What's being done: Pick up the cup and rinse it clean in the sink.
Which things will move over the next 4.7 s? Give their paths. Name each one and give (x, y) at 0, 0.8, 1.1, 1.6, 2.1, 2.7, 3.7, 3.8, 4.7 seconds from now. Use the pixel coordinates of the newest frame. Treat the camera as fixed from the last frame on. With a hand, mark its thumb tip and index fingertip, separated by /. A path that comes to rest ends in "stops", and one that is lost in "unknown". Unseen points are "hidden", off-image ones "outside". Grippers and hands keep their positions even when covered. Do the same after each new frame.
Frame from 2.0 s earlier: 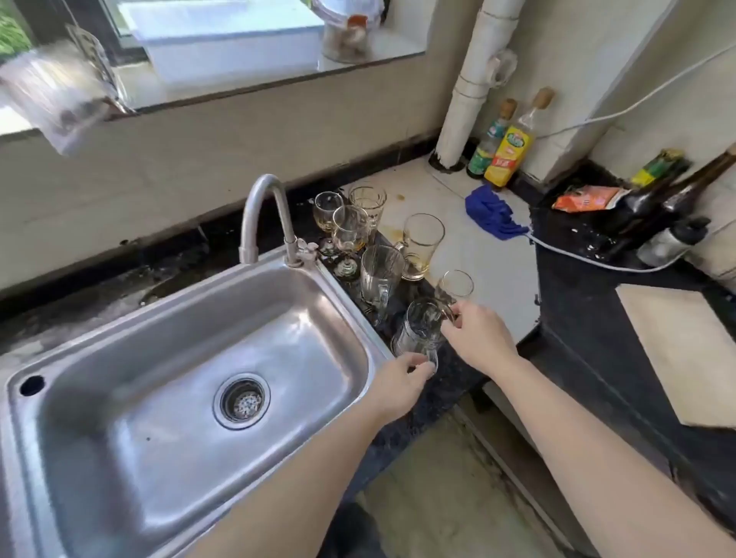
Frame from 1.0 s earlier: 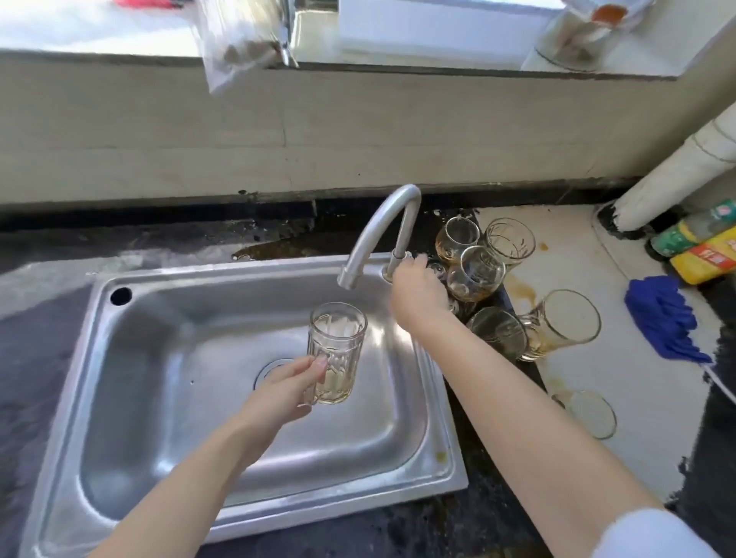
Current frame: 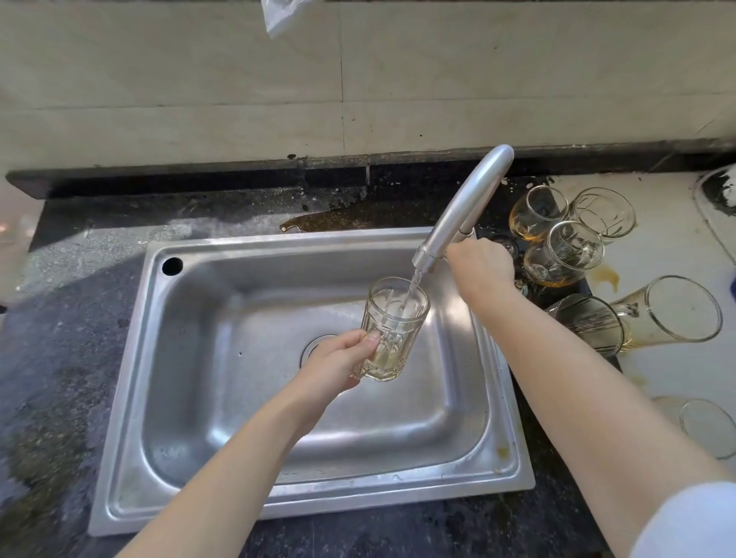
clear faceted glass mug: (392, 329) (391, 316) (380, 320) (395, 333) (380, 324) (371, 298) (378, 291) (379, 293) (372, 311)
left hand: (380, 334)/(383, 356) (377, 319)/(378, 325) (357, 327)/(367, 333) (369, 324)/(385, 337) (353, 304)/(348, 330) (344, 287)/(343, 314) (341, 301)/(346, 317) (340, 299)/(352, 315) (358, 306)/(356, 314)
right hand: (483, 260)/(466, 251) (424, 254)/(387, 275) (414, 274)/(379, 283) (425, 274)/(391, 288) (394, 274)/(388, 283) (373, 259)/(380, 283) (413, 253)/(401, 269) (396, 248)/(390, 267) (375, 285)/(387, 264)

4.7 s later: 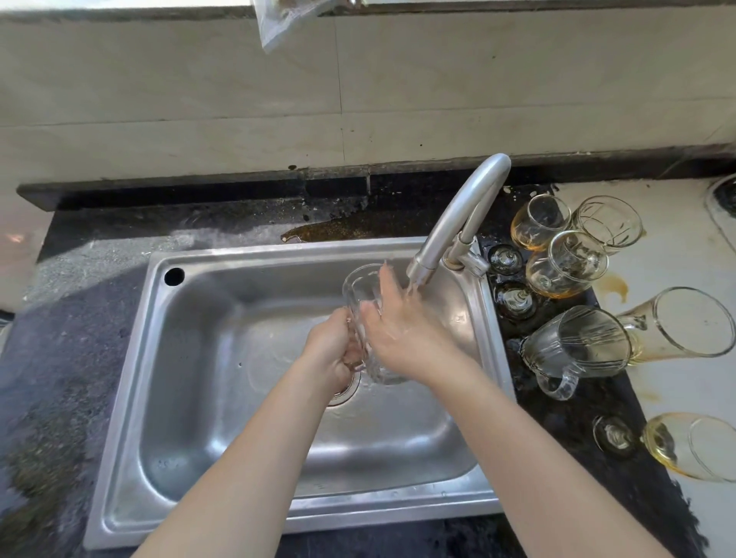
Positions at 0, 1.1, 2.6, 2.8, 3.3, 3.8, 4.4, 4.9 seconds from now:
clear faceted glass mug: (370, 322) (402, 337) (381, 347) (388, 343) (399, 311) (386, 322) (378, 336) (388, 374)
left hand: (357, 317)/(354, 325) (374, 269)/(369, 296) (356, 315)/(356, 338) (361, 333)/(350, 350) (390, 325)/(390, 333) (372, 337)/(379, 342) (366, 361)/(366, 373) (337, 369)/(347, 358)
right hand: (372, 297)/(385, 275) (426, 281)/(445, 282) (460, 287)/(458, 279) (469, 283)/(474, 258) (489, 276)/(478, 271) (486, 261)/(481, 255) (367, 335)/(413, 303) (387, 364)/(423, 326)

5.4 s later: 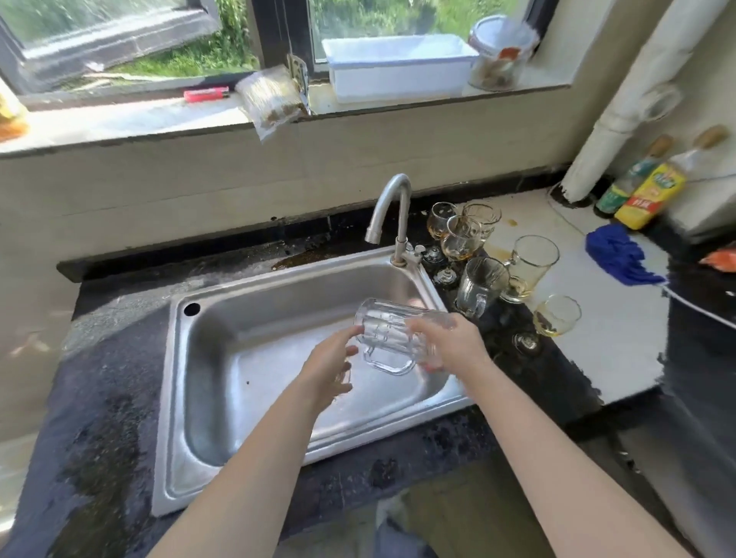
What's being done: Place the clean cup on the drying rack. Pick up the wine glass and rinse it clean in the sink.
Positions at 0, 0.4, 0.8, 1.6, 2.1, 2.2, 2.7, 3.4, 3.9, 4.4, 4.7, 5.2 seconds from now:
clear faceted glass mug: (399, 333) (569, 483) outside hidden hidden hidden hidden hidden hidden hidden hidden hidden
left hand: (362, 327)/(366, 332) (531, 410)/(529, 433) outside unknown
right hand: (405, 323)/(422, 323) (588, 483)/(584, 463) outside unknown

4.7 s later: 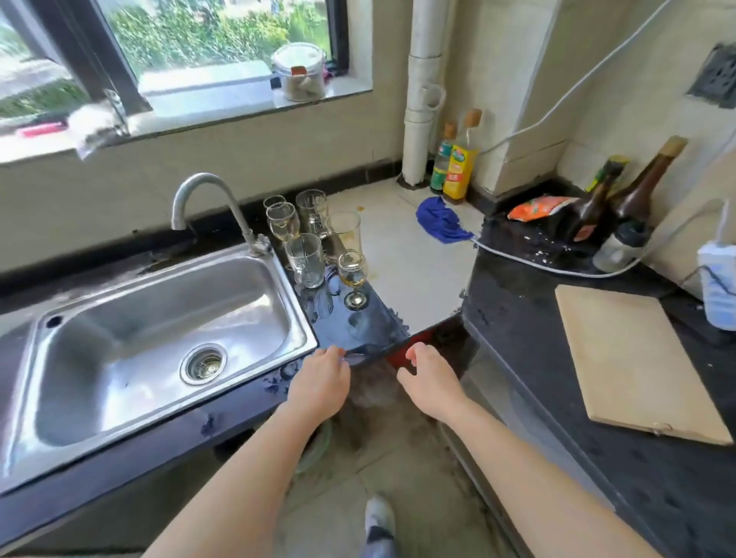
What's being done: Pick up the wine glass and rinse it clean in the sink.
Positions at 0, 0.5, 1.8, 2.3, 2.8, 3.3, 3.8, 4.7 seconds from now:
small stemmed wine glass: (353, 276) (353, 277) (220, 288) (217, 290) (215, 287) (213, 288) (214, 289) (204, 276)
left hand: (343, 358)/(341, 354) (333, 285)/(340, 260) (217, 295)/(210, 263) (214, 294)/(206, 264) (215, 293)/(202, 261) (215, 301)/(203, 284) (218, 296)/(221, 294) (188, 275)/(194, 282)
right hand: (400, 364)/(406, 354) (360, 282)/(365, 258) (252, 249)/(258, 236) (257, 242)/(252, 245) (256, 243)/(252, 248) (186, 281)/(189, 266) (182, 278)/(192, 270) (186, 248)/(191, 252)

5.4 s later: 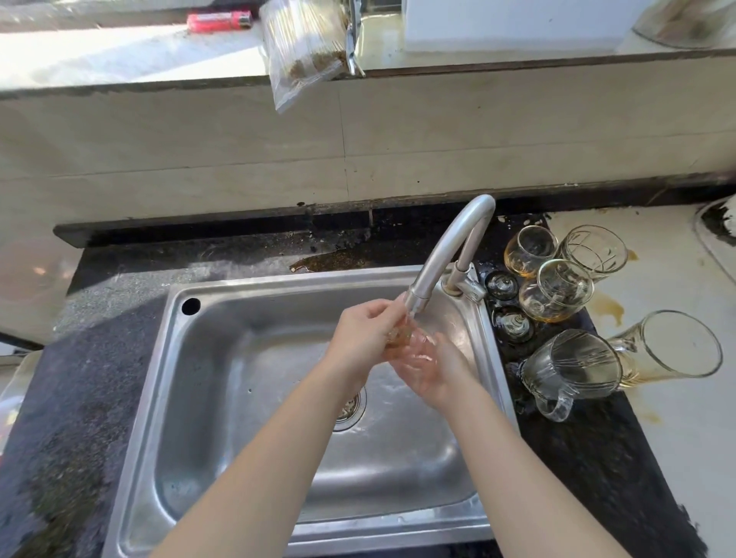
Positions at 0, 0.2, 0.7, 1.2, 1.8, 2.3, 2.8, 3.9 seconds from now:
small stemmed wine glass: (412, 347) (424, 353) (416, 348) (402, 333) (380, 349) (381, 333) (384, 336) (396, 347)
left hand: (408, 307)/(415, 319) (434, 307)/(432, 309) (412, 295)/(404, 316) (393, 348)/(392, 362) (362, 358)/(352, 379) (367, 355)/(373, 367) (368, 356)/(375, 372) (393, 375)/(390, 383)
right hand: (425, 332)/(405, 338) (432, 328)/(413, 348) (426, 317)/(399, 325) (416, 293)/(403, 299) (367, 322)/(368, 333) (388, 280)/(394, 319) (379, 285)/(399, 312) (396, 323)/(399, 337)

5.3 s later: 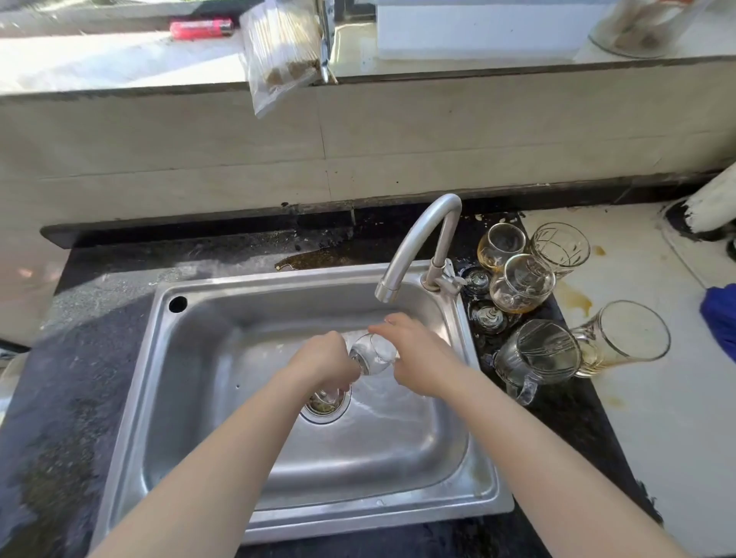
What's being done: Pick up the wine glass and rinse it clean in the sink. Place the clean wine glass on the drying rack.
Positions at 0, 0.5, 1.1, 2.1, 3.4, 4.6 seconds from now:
small stemmed wine glass: (369, 356) (387, 368) (399, 461) hidden hidden hidden
left hand: (342, 370)/(342, 387) (380, 361)/(368, 383) (408, 414)/(400, 440) unknown
right hand: (402, 359)/(369, 325) (384, 382)/(375, 338) (378, 483)/(387, 421) unknown

